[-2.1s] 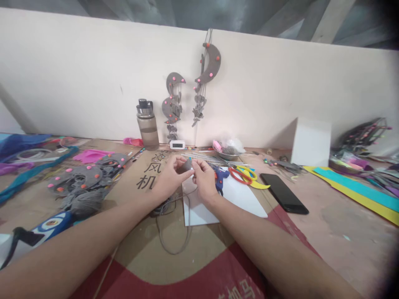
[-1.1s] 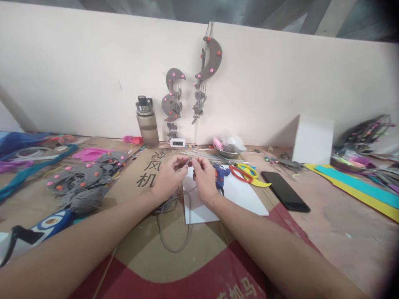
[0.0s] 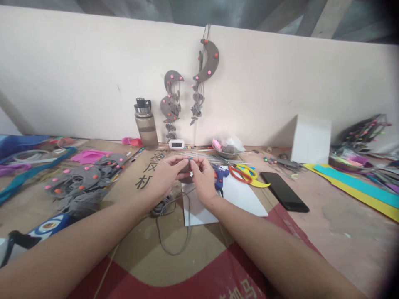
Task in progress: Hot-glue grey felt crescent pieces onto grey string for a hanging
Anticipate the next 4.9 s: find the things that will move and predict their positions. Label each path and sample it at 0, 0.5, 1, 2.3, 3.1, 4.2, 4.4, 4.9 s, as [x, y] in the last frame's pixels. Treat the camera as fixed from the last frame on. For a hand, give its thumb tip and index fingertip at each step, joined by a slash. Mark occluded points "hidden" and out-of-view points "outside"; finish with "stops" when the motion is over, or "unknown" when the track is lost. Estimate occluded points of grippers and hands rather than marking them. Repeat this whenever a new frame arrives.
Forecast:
grey felt crescent: [185, 176] [185, 170] [185, 169] [174, 162] [175, 164] [174, 163] [174, 163] [172, 159]
blue hot glue gun: [220, 176] [220, 176] [220, 176] [216, 164] [200, 158] [206, 159] [209, 164] [219, 177]
grey string: [188, 208] [188, 207] [188, 208] [179, 195] [179, 192] stops
left hand: [192, 159]/[190, 162] [190, 159]/[188, 161] [190, 159]/[188, 162] [176, 147]/[176, 149] [178, 151]/[177, 152] [177, 151]/[176, 152] [178, 150]/[177, 151] [180, 155]/[181, 152]
right hand: [192, 161]/[192, 163] [191, 160]/[192, 163] [192, 160]/[191, 163] [221, 174]/[220, 172] [200, 171]/[199, 164] [203, 170]/[206, 165] [208, 173]/[211, 170] [199, 158]/[204, 159]

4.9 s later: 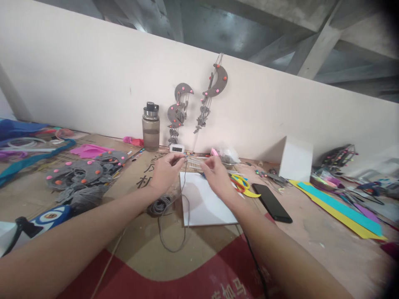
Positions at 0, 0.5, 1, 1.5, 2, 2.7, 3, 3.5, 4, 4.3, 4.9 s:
grey felt crescent: [178, 163] [184, 167] [183, 167] [185, 166] [185, 167] [185, 170] [183, 180] [183, 183] [180, 176] [183, 176] [179, 176]
left hand: [185, 160]/[186, 157] [190, 159]/[188, 159] [188, 157]/[186, 160] [189, 159]/[186, 161] [191, 160]/[189, 162] [190, 158]/[187, 159] [190, 159]/[187, 160] [194, 169]/[190, 162] [193, 162]/[191, 164] [194, 165]/[193, 164] [194, 165]/[190, 165]
right hand: [202, 164]/[206, 165] [190, 158]/[190, 160] [189, 161]/[188, 161] [191, 159]/[189, 160] [192, 159]/[190, 161] [193, 157]/[191, 160] [190, 158]/[190, 158] [190, 157]/[188, 158] [191, 160]/[193, 159] [192, 159]/[192, 158] [190, 163]/[191, 160]

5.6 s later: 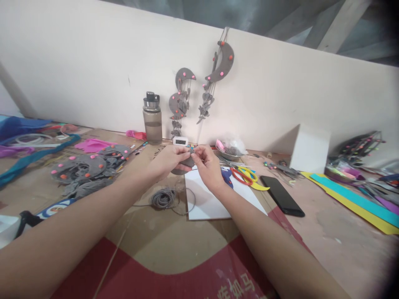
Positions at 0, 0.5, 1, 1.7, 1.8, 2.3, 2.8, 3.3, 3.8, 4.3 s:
grey felt crescent: [184, 165] [188, 163] [187, 162] [174, 149] [173, 147] [163, 135] [161, 121] [154, 93] [165, 81] [169, 134]
grey string: [186, 189] [187, 189] [187, 188] [172, 186] [172, 187] [169, 183] [170, 174] [162, 181] [161, 198] [168, 189]
left hand: [196, 155]/[193, 159] [197, 155]/[194, 152] [198, 151]/[195, 153] [172, 134]/[172, 136] [168, 131]/[168, 132] [153, 117]/[152, 117] [144, 98]/[145, 98] [126, 64]/[126, 61] [143, 40]/[146, 46] [174, 127]/[173, 129]
right hand: [193, 155]/[194, 152] [195, 155]/[196, 154] [194, 155]/[194, 154] [188, 159]/[188, 165] [187, 158]/[187, 165] [186, 158]/[187, 162] [177, 170]/[179, 176] [183, 167]/[187, 177] [177, 217]/[179, 228] [192, 146]/[193, 145]

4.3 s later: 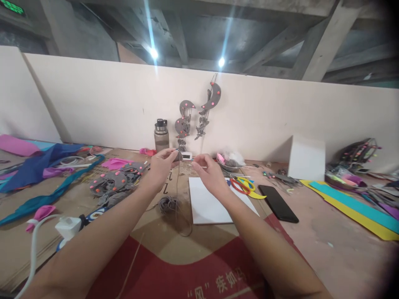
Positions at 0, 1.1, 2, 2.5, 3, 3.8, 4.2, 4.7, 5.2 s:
grey felt crescent: [176, 155] [190, 168] [187, 167] [181, 165] stops
blue hot glue gun: [227, 182] [227, 182] [227, 182] [227, 182] [219, 182] [201, 162] stops
grey string: [176, 198] [185, 200] [182, 196] [176, 194] stops
left hand: [180, 150]/[179, 151] [196, 162]/[193, 164] [191, 159]/[190, 162] [184, 156]/[182, 158] [182, 154]/[181, 156] [182, 156]/[182, 157] [184, 156]/[183, 159] stops
right hand: [193, 164]/[194, 163] [199, 168]/[197, 169] [196, 168]/[195, 168] [203, 163]/[204, 166] [220, 189]/[225, 184] [197, 173]/[197, 169] [197, 174]/[196, 173] stops

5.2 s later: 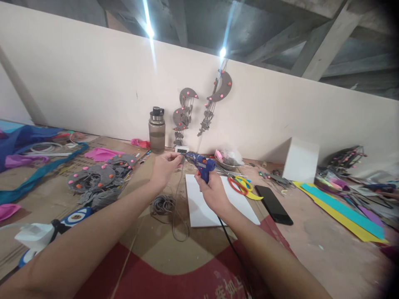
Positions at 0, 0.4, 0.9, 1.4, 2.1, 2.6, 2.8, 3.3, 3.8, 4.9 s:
grey felt crescent: [177, 162] [177, 162] [159, 152] [153, 147] [154, 147] [165, 146] [166, 147] [176, 152] [182, 153] [187, 154]
blue hot glue gun: [203, 164] [204, 165] [215, 159] [213, 159] [214, 160] [219, 161] [218, 172] [222, 176] [229, 183] [229, 183]
grey string: [175, 198] [175, 198] [176, 197] [176, 196] [176, 197] [174, 194] [176, 195] [177, 194] [189, 199] [189, 200]
left hand: [185, 155]/[183, 157] [185, 156]/[184, 158] [178, 151]/[181, 148] [180, 152]/[183, 150] [178, 151]/[184, 148] [175, 142]/[176, 143] [178, 142]/[179, 143] [182, 150]/[185, 149] [186, 148]/[188, 148] [196, 162]/[187, 151]
right hand: [197, 176]/[197, 175] [198, 176]/[198, 175] [206, 170]/[207, 168] [204, 172]/[204, 172] [205, 172]/[205, 172] [211, 171]/[216, 168] [213, 178]/[215, 176] [196, 163]/[201, 161] [191, 150]/[189, 152] [194, 152]/[193, 154]

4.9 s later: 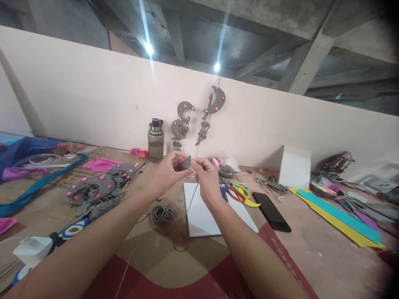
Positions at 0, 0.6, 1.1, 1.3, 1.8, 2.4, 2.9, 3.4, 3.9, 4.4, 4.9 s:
grey felt crescent: [185, 164] [187, 164] [190, 179] [187, 179] [185, 176] [187, 175] [182, 170] [180, 168] [187, 171] [187, 169] [190, 167]
grey string: [188, 208] [189, 209] [190, 210] [190, 210] [187, 209] [192, 212] [195, 213] [192, 211] [207, 216] [202, 215] [203, 216]
left hand: [194, 171]/[186, 160] [194, 168]/[191, 161] [193, 164]/[194, 166] [192, 162]/[193, 167] [189, 160]/[188, 165] [190, 162]/[190, 168] [189, 170]/[193, 169] [193, 163]/[190, 161] [195, 162]/[191, 166] [193, 163]/[188, 166] [195, 163]/[193, 164]
right hand: [192, 161]/[191, 163] [193, 160]/[192, 165] [193, 160]/[194, 162] [192, 162]/[192, 162] [189, 164]/[191, 161] [194, 163]/[194, 167] [195, 165]/[194, 168] [196, 167]/[190, 167] [197, 169]/[189, 165] [194, 165]/[192, 164] [195, 163]/[197, 164]

